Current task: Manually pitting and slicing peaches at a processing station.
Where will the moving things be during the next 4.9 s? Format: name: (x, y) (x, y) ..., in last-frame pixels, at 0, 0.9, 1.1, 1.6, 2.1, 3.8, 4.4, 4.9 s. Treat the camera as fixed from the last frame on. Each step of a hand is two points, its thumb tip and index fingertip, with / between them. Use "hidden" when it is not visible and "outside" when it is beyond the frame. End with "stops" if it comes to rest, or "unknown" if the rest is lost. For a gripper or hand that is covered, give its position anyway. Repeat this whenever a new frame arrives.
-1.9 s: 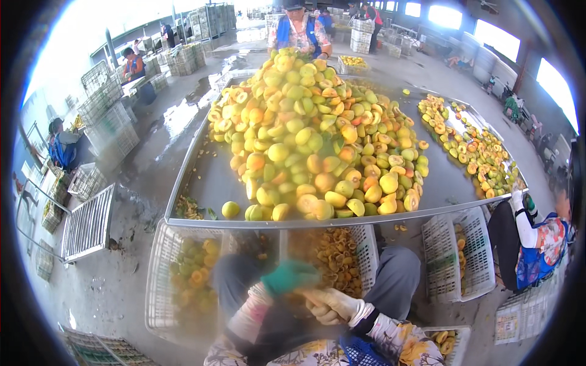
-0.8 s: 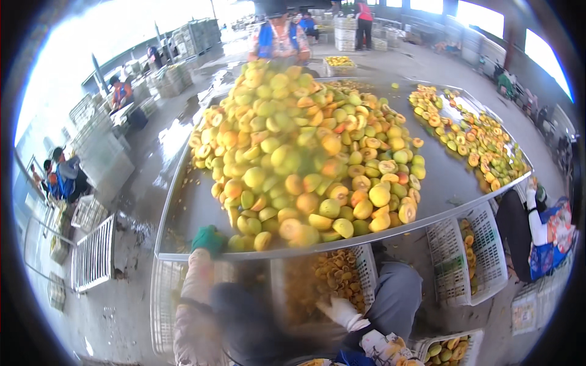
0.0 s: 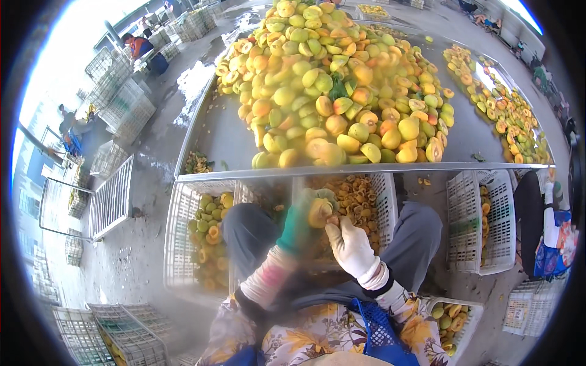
small pitting knife: (333, 221) (329, 233) (339, 245) (342, 228) (306, 216) (315, 227) (342, 238) (317, 200)
yellow-green peach half: (320, 212) (222, 201) hidden hidden hidden hidden hidden hidden
yellow-green peach half: (264, 161) (264, 161) (264, 161) (244, 162) (296, 205) (283, 202) hidden hidden
yellow peach half: hidden hidden hidden hidden hidden hidden (261, 127) (285, 187)
left hand: (308, 192)/(329, 196) (228, 200)/(227, 194) (223, 195)/(214, 186) (230, 147)/(253, 148) (283, 191)/(296, 189) (274, 192)/(277, 190) (268, 129)/(261, 129) (268, 165)/(282, 168)
right hand: (329, 228)/(334, 226) (333, 240)/(337, 249) (335, 249)/(345, 246) (338, 232)/(340, 229) (303, 224)/(311, 225) (326, 235)/(324, 249) (337, 238)/(347, 240) (314, 211)/(320, 204)

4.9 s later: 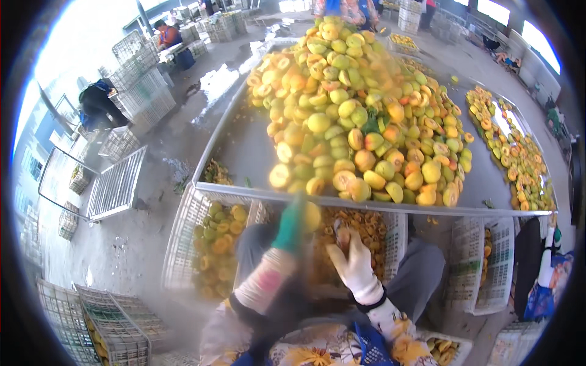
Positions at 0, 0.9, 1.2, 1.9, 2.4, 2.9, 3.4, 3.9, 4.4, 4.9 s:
small pitting knife: (341, 232) (332, 258) (329, 256) (358, 276) (350, 266) (327, 251) (314, 249) (317, 257) (336, 271) (361, 248)
yellow peach half: (311, 216) (329, 252) (329, 247) hidden hidden hidden hidden hidden hidden hidden
yellow-green peach half: (297, 187) (297, 187) (297, 187) (297, 187) (297, 187) (317, 239) (319, 237) (323, 243) hidden hidden
yellow peach half: (315, 186) (315, 186) (315, 186) (315, 186) (315, 186) (315, 186) (315, 186) (315, 186) (315, 186) (303, 209)
left hand: (299, 192)/(310, 196) (321, 235)/(333, 239) (324, 238)/(329, 230) (240, 199)/(231, 189) (284, 177)/(278, 166) (306, 224)/(317, 219) (313, 229)/(314, 222) (313, 224)/(322, 225) (307, 190)/(297, 178) (294, 189)/(307, 186)
right hand: (336, 243)/(343, 237) (331, 267)/(342, 269) (329, 262)/(331, 273) (348, 280)/(357, 278) (347, 270)/(351, 265) (324, 258)/(330, 259) (315, 253)/(315, 268) (323, 250)/(319, 271) (335, 273)/(344, 274) (357, 256)/(359, 255)

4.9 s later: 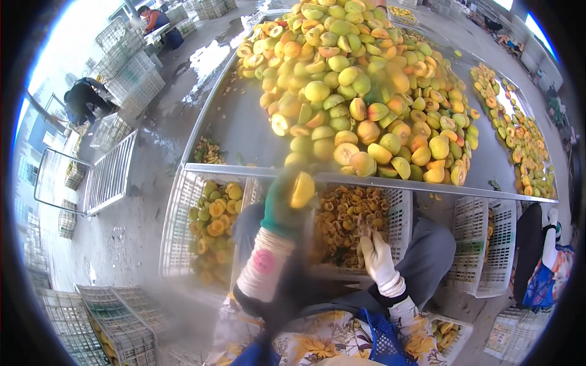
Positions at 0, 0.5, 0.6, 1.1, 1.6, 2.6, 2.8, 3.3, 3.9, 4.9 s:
small pitting knife: (364, 229) (325, 236) (325, 234) (320, 231) (335, 235) (319, 243) (332, 236) (345, 243) (352, 232) (315, 238)
yellow peach half: (301, 189) (319, 225) (318, 226) (309, 225) (327, 223) (318, 221) (287, 210) hidden hidden hidden
yellow-green peach half: (296, 161) (296, 161) (296, 161) (296, 161) (296, 161) (296, 161) (296, 161) (296, 161) (273, 184) (312, 221)
left hand: (291, 168)/(305, 163) (304, 196)/(323, 201) (309, 204)/(322, 205) (295, 206)/(310, 204) (319, 208)/(325, 211) (307, 197)/(320, 201) (269, 193)/(285, 192) (279, 169)/(268, 154) (259, 173)/(280, 166) (301, 216)/(309, 204)
right hand: (361, 238)/(362, 236) (328, 247)/(335, 247) (325, 245)/(334, 247) (317, 239)/(324, 242) (329, 237)/(328, 244) (324, 237)/(321, 252) (332, 245)/(336, 242) (343, 248)/(350, 245) (352, 239)/(352, 245) (315, 236)/(311, 249)

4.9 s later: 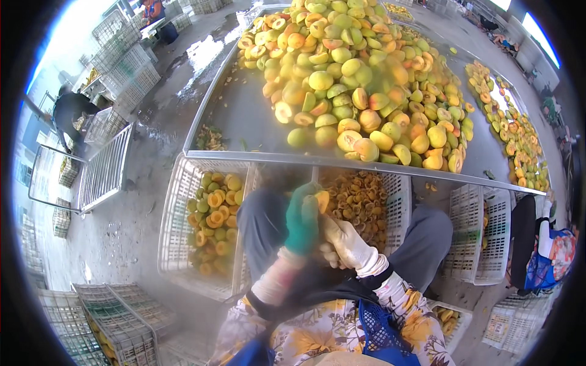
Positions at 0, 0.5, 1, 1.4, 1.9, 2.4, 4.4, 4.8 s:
small pitting knife: (324, 219) (327, 218) (344, 226) (348, 233) (360, 212) (333, 212) (343, 188) (351, 203)
yellow-green peach half: (321, 201) (330, 202) (309, 183) hidden hidden hidden hidden hidden
green peach half: (299, 138) (299, 138) (299, 138) (299, 138) (303, 171) (327, 198) hidden hidden
yellow peach half: hidden hidden hidden hidden hidden hidden (322, 191) (336, 197)
left hand: (311, 196)/(317, 185) (325, 190)/(327, 184) (298, 177)/(297, 167) (285, 145)/(276, 136) (281, 146)/(309, 152) (321, 185)/(330, 183) (316, 189)/(318, 177) (331, 192)/(326, 177)
right hand: (324, 217)/(319, 231) (335, 213)/(326, 235) (357, 216)/(339, 229) (345, 237)/(354, 236) (357, 224)/(358, 221) (330, 219)/(336, 218) (335, 201)/(341, 194) (340, 212)/(343, 205)

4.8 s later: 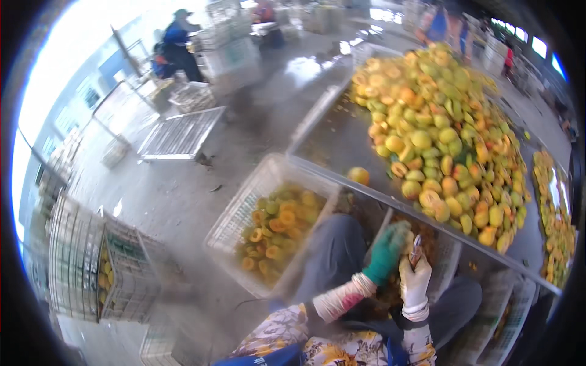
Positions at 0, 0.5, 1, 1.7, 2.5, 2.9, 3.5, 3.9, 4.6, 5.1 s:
small pitting knife: (417, 249) (402, 252) (398, 252) (399, 271) (424, 262) (406, 254) (403, 261) (411, 268) (407, 285) (399, 281)
yellow-orange peach half: (358, 176) (358, 176) (358, 176) (358, 176) (387, 209) (407, 243) (406, 251) (413, 254) hidden hidden
left hand: (404, 235)/(404, 222) (394, 226)/(402, 225) (397, 229)/(400, 225) (341, 197)/(337, 192) (382, 185)/(396, 192) (402, 225)/(410, 226) (414, 243)/(414, 243) (422, 245)/(423, 245) (348, 159)/(345, 153) (370, 160)/(377, 148)
right hand: (405, 253)/(409, 249) (398, 257)/(400, 259) (398, 252)/(389, 265) (398, 275)/(403, 276) (421, 266)/(422, 271) (403, 261)/(406, 262) (407, 263)/(396, 282) (417, 260)/(405, 278) (403, 285)/(408, 291) (394, 283)/(399, 285)

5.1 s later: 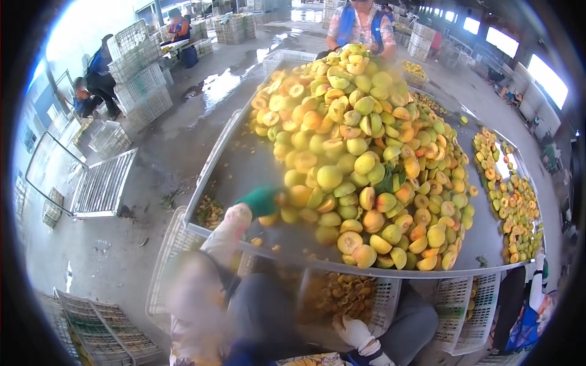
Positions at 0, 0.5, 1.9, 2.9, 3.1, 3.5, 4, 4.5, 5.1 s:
small pitting knife: (339, 318) (351, 298) (346, 320) (334, 305) (331, 306) (326, 323) (363, 319) (362, 312) (324, 308)
yellow-orange peach half: (282, 198) (313, 273) hidden hidden hidden hidden hidden hidden hidden
yellow-orange peach half: (267, 219) (267, 219) (267, 219) (326, 294) (328, 294) (329, 302) hidden hidden hidden
yellow-green peach half: hidden (274, 245) (274, 245) (274, 245) (274, 245) (274, 245) (274, 245) (276, 237) (319, 299)
left hand: (278, 202)/(285, 187) (293, 251)/(316, 248) (244, 251)/(247, 248) (315, 282)/(328, 282) (315, 282)/(324, 280) (327, 289)/(335, 292) (250, 245)/(240, 238) (268, 234)/(279, 227) (312, 290)/(321, 286)
right hand: (333, 322)/(341, 320) (346, 312)/(344, 308) (346, 321)/(348, 323) (328, 312)/(336, 313) (328, 313)/(332, 312) (330, 316)/(326, 331) (356, 319)/(363, 321) (358, 313)/(359, 315) (320, 317)/(325, 314)

